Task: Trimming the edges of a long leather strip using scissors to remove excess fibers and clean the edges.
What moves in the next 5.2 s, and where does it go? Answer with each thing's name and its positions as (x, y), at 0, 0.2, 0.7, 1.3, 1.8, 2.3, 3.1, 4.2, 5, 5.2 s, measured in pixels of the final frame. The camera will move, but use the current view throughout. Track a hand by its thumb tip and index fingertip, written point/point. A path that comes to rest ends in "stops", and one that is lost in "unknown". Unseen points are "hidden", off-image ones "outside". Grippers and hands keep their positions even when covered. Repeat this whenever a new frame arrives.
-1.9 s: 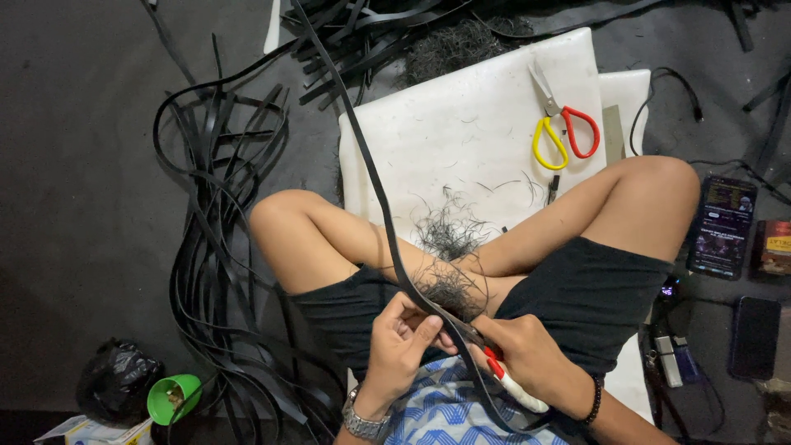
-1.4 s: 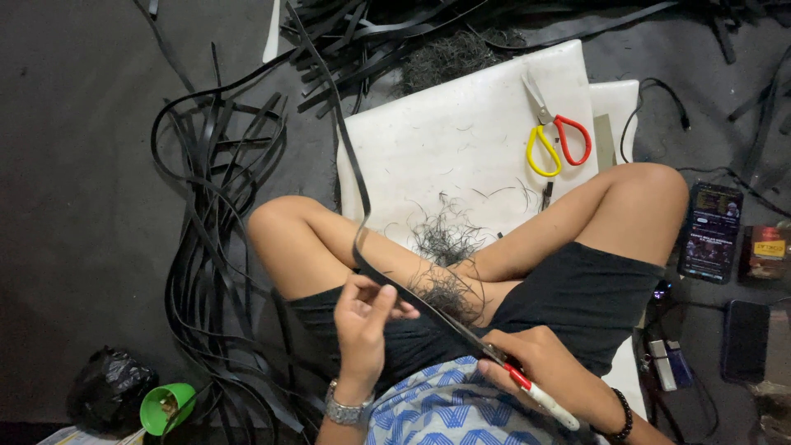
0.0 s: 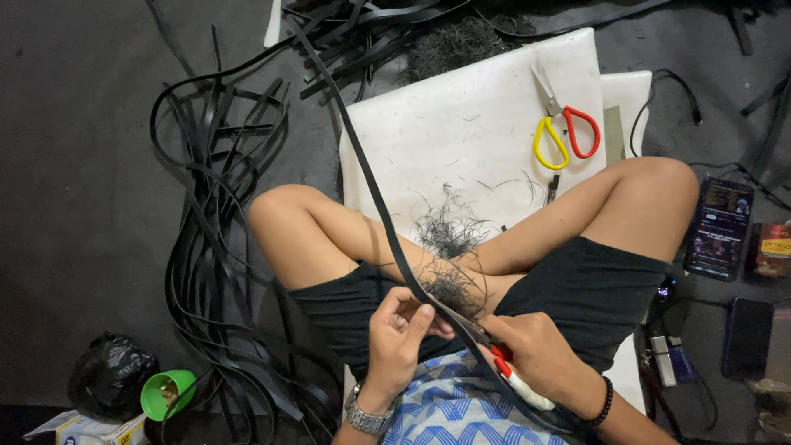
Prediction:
long black leather strip: (399, 253) (401, 256) (398, 259) (393, 263) (403, 265) (416, 269) (399, 272) (420, 277) (406, 278) (405, 278)
scissors with red and white handles: (497, 354) (495, 353) (497, 360) (497, 358) (496, 354) (507, 357) (495, 357) (516, 348) (495, 358) (494, 358)
left hand: (430, 308)/(432, 303) (435, 311)/(435, 304) (416, 298)/(420, 288) (429, 307)/(424, 306) (441, 314)/(438, 312) (445, 316)/(440, 312) (430, 307)/(426, 306) (447, 318)/(443, 316) (432, 307)/(427, 307) (430, 306)/(428, 305)
right hand: (482, 348)/(493, 341) (473, 347)/(488, 338) (474, 353)/(484, 350) (478, 349)/(491, 350) (475, 347)/(493, 344) (476, 351)/(488, 357) (474, 350)/(490, 344) stops

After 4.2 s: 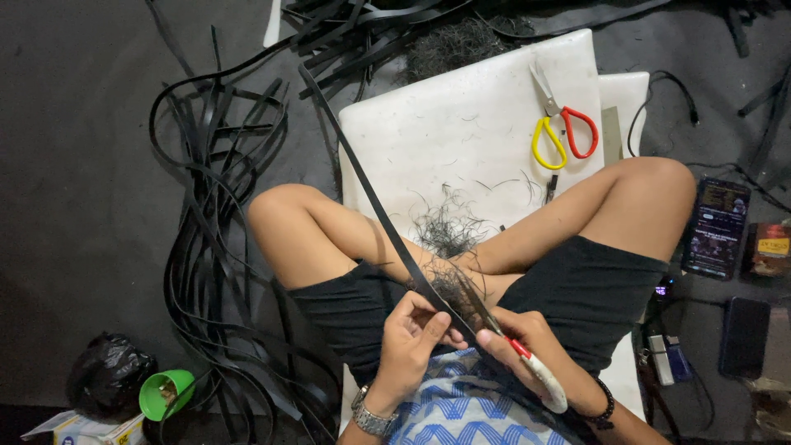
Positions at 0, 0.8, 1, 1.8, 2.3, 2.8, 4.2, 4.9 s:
long black leather strip: (418, 276) (404, 277) (403, 277) (411, 281) (404, 283) (413, 286) stops
scissors with red and white handles: (514, 346) (493, 357) (492, 357) (497, 350) (521, 348) (494, 354) (499, 351) (519, 353)
left hand: (445, 317)/(440, 315) (430, 306)/(425, 306) (428, 305)/(425, 304) (439, 315)/(438, 314) (409, 293)/(412, 286) (434, 308)/(431, 304) (437, 314)/(436, 311) (414, 296)/(410, 298)
right hand: (480, 337)/(484, 346) (473, 352)/(485, 341) (473, 349)/(485, 345) (479, 346)/(488, 350) (485, 341)/(491, 359) (473, 347)/(488, 336) (480, 347)/(491, 349) (491, 344)/(502, 340)

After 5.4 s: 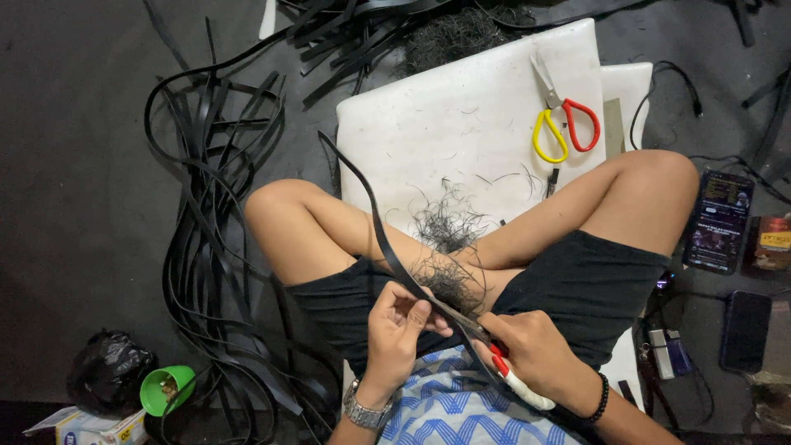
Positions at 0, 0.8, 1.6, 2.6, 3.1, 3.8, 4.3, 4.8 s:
long black leather strip: (417, 290) (426, 298) (424, 294) (425, 298) (426, 303) (424, 298) (429, 299) (438, 301)
scissors with red and white handles: (496, 352) (507, 347) (500, 353) (491, 348) (507, 365) (493, 351) (494, 351) (513, 348)
left hand: (427, 303)/(426, 302) (434, 310)/(433, 309) (415, 294)/(415, 291) (432, 309)/(432, 306) (405, 292)/(408, 284) (428, 305)/(426, 306) (438, 313)/(435, 313) (437, 308)/(437, 306)
right hand: (477, 344)/(493, 346) (476, 336)/(487, 347) (478, 352)/(483, 337) (473, 341)/(486, 340) (474, 361)/(480, 362) (476, 344)/(486, 340) (478, 347)/(488, 341) (476, 338)/(484, 352)

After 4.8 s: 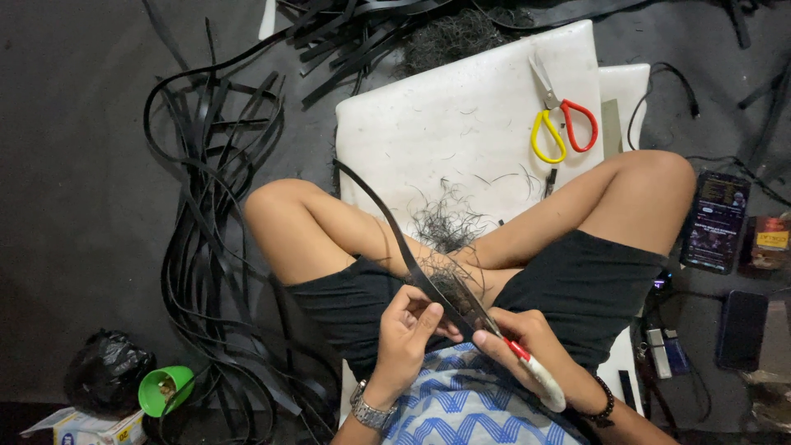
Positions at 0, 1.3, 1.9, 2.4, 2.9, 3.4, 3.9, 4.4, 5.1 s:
long black leather strip: (439, 300) (426, 294) (439, 301) (426, 302) (425, 292) (432, 297) (453, 317) (427, 305) (437, 309)
scissors with red and white handles: (514, 347) (493, 349) (516, 343) (514, 345) (491, 344) (492, 346) (506, 350) (514, 351) (491, 347)
left hand: (437, 307)/(438, 305) (432, 303)/(433, 299) (438, 307)/(438, 307) (399, 279)/(400, 276) (428, 297)/(427, 299) (441, 310)/(441, 307) (439, 308)/(438, 306) (387, 279)/(389, 273) (420, 298)/(424, 291)
right hand: (477, 337)/(484, 351) (471, 342)/(483, 337) (482, 328)/(485, 336) (487, 337)/(497, 340) (470, 337)/(488, 331) (474, 340)/(483, 331) (471, 342)/(481, 348) (489, 344)/(495, 345) (479, 342)/(488, 347)

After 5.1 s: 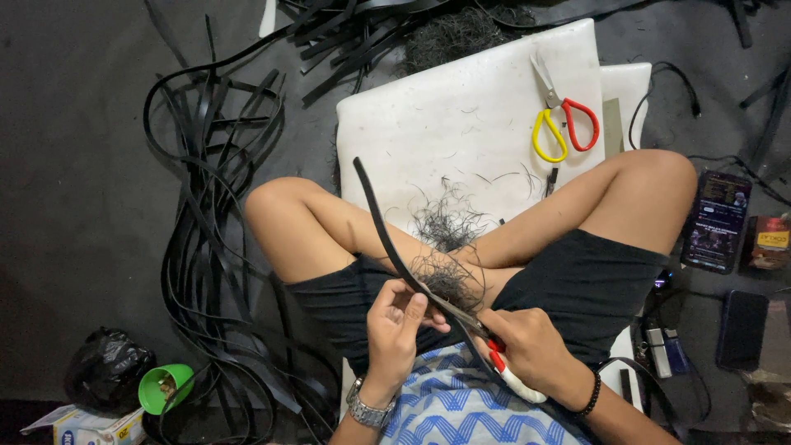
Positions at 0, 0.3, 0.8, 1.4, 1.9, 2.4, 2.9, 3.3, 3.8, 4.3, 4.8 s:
long black leather strip: (439, 308) (442, 310) (450, 315) (447, 321) (455, 327) (460, 330) (463, 334) (459, 325) (459, 314) (468, 335) (470, 341)
scissors with red and white handles: (492, 346) (492, 346) (491, 344) (503, 362) (491, 349) (493, 347) (492, 345) (503, 351) (508, 349) (496, 346) (492, 341)
left hand: (422, 297)/(426, 290) (424, 298)/(427, 293) (442, 309)/(445, 302) (406, 286)/(410, 279) (423, 299)/(421, 299) (427, 303)/(427, 305) (439, 311)/(439, 310) (439, 311)/(438, 311) (395, 287)/(395, 283) (414, 287)/(413, 292) (429, 297)/(426, 301)
right hand: (480, 341)/(489, 347) (479, 338)/(485, 335) (475, 337)/(487, 332) (477, 354)/(482, 358) (472, 342)/(475, 323) (477, 336)/(486, 335) (475, 338)/(483, 336) (469, 341)/(479, 346) (482, 344)/(493, 347) (484, 340)/(480, 325) (480, 334)/(491, 332)

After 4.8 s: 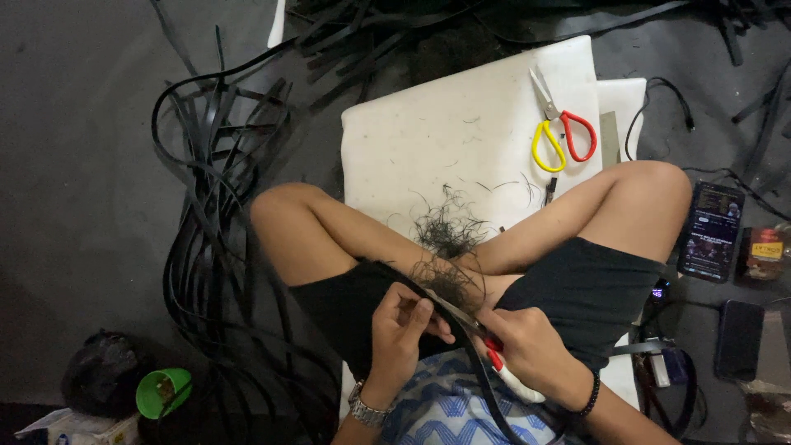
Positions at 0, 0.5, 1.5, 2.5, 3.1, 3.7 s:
long black leather strip: (468, 346) (469, 355) (464, 364) (465, 371) (453, 362) (462, 330)
scissors with red and white handles: (491, 346) (490, 344) (497, 356) (490, 345) (534, 325) (622, 307)
left hand: (428, 302)/(426, 306) (439, 312)/(439, 308) (417, 294)/(418, 294) (439, 311)/(441, 311) (425, 298)/(428, 293) (360, 227)/(347, 208)
right hand: (479, 339)/(490, 337) (476, 340)/(490, 337) (470, 354)/(483, 345) (477, 342)/(489, 336) (522, 317)/(532, 301) (492, 363)/(470, 377)

